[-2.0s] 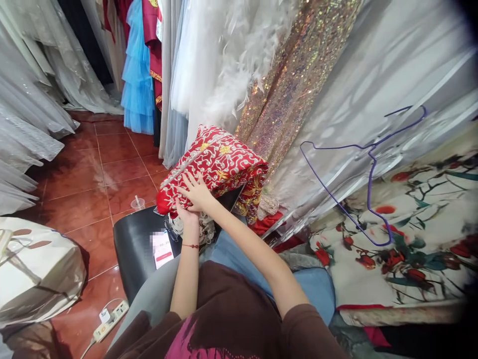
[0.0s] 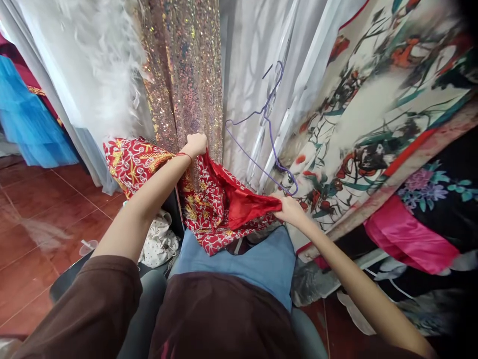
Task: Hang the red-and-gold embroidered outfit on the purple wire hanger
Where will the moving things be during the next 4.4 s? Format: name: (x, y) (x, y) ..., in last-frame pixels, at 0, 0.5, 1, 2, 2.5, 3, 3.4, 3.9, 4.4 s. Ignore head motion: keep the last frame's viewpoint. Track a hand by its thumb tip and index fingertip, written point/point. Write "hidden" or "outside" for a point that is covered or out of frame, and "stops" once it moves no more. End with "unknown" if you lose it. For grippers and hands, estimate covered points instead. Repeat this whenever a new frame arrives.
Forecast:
red embroidered skirt: (218, 211) (249, 220) (256, 210) (236, 212) (237, 210) (241, 211) (242, 213) (247, 206) (244, 202)
left hand: (202, 152)/(205, 147) (239, 160)/(245, 155) (233, 150)/(239, 148) (226, 157)/(224, 154) (228, 149)/(219, 153) (226, 152)/(224, 149) (230, 150)/(235, 146) (228, 157)/(229, 157) (225, 151)/(225, 137)

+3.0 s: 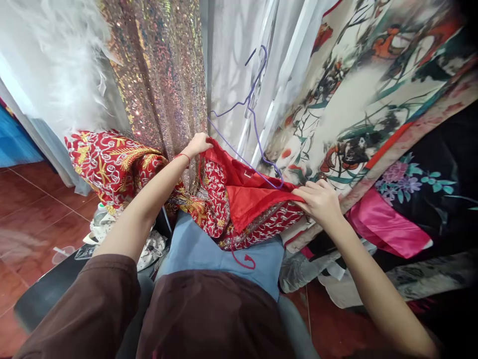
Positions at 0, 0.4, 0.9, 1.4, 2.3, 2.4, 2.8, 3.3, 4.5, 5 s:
red embroidered skirt: (228, 207) (229, 209) (234, 202) (231, 198) (231, 190) (231, 190) (231, 190) (235, 186) stops
left hand: (211, 147)/(209, 143) (215, 144)/(221, 140) (213, 151)/(214, 151) (210, 145)/(210, 130) unknown
right hand: (289, 195)/(291, 198) (281, 182)/(286, 186) (265, 144)/(274, 151) (259, 146)/(260, 145) (265, 150)/(265, 146) (265, 150)/(265, 146) (268, 148)/(269, 145) (272, 148)/(272, 143) (291, 137)/(285, 143) (288, 139)/(285, 140)

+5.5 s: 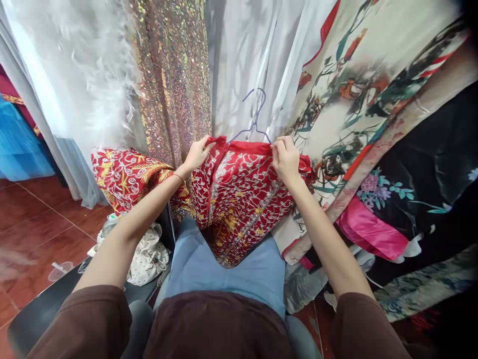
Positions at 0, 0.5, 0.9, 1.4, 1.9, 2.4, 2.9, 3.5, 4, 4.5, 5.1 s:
left hand: (212, 142)/(213, 146) (214, 144)/(214, 145) (212, 147)/(211, 148) (213, 149)/(212, 148) (211, 142)/(210, 145) (206, 145)/(206, 144) (200, 141)/(201, 144) (205, 145)/(207, 148) (206, 147)/(207, 147) (215, 206)/(214, 206) (216, 207)/(216, 207)
right hand: (275, 145)/(270, 148) (240, 172)/(239, 174) (216, 183)/(215, 185) (202, 114)/(210, 127) (294, 153)/(299, 156) (294, 158)/(291, 156) (289, 164)/(292, 157) (222, 190)/(230, 186) (214, 193)/(217, 198) (212, 198)/(214, 202) (215, 163)/(214, 169)

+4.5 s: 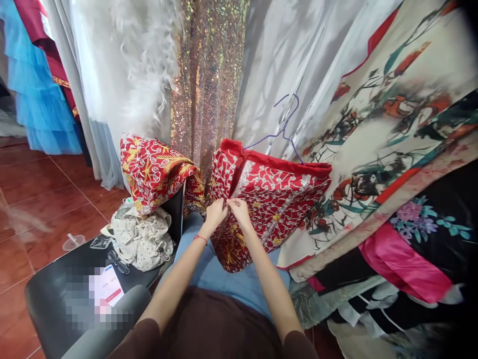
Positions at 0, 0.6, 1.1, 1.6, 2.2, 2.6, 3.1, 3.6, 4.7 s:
red embroidered skirt: (261, 204) (261, 205) (259, 202) (254, 194) (259, 194) (252, 195) (248, 197) (251, 200) (258, 205)
left hand: (227, 206)/(225, 206) (227, 208)/(227, 208) (225, 207)/(224, 209) (213, 134)/(215, 145) (230, 143)/(227, 146) (226, 139)/(223, 143) unknown
right hand: (226, 198)/(227, 203) (235, 164)/(233, 169) (236, 154)/(236, 162) unknown

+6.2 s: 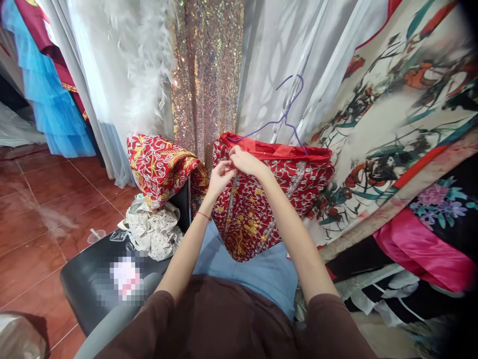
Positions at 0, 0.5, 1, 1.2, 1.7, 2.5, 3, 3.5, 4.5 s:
left hand: (239, 169)/(234, 166) (237, 168)/(228, 181) (234, 170)/(233, 180) (234, 169)/(232, 181) (229, 166)/(230, 170) (229, 146)/(226, 151) (230, 145)/(229, 156) (248, 166)/(244, 165) (224, 142)/(222, 140)
right hand: (232, 156)/(230, 157) (246, 160)/(244, 164) (248, 183)/(247, 189) (251, 182)/(247, 187) (244, 183)/(243, 176) (258, 149)/(256, 152) (251, 168)/(250, 171) (244, 157)/(239, 158) (262, 152)/(259, 150)

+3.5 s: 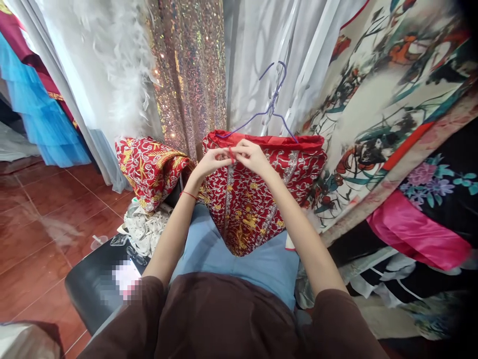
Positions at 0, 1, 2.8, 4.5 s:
red embroidered skirt: (255, 194) (254, 191) (255, 190) (245, 184)
red-and-gold embroidered jacket: (149, 172) (149, 172) (149, 172) (125, 152)
left hand: (237, 160)/(233, 160) (212, 138)/(211, 137) unknown
right hand: (233, 152)/(228, 153) (251, 145)/(248, 144) (304, 140)/(311, 133) (156, 107)/(165, 114)

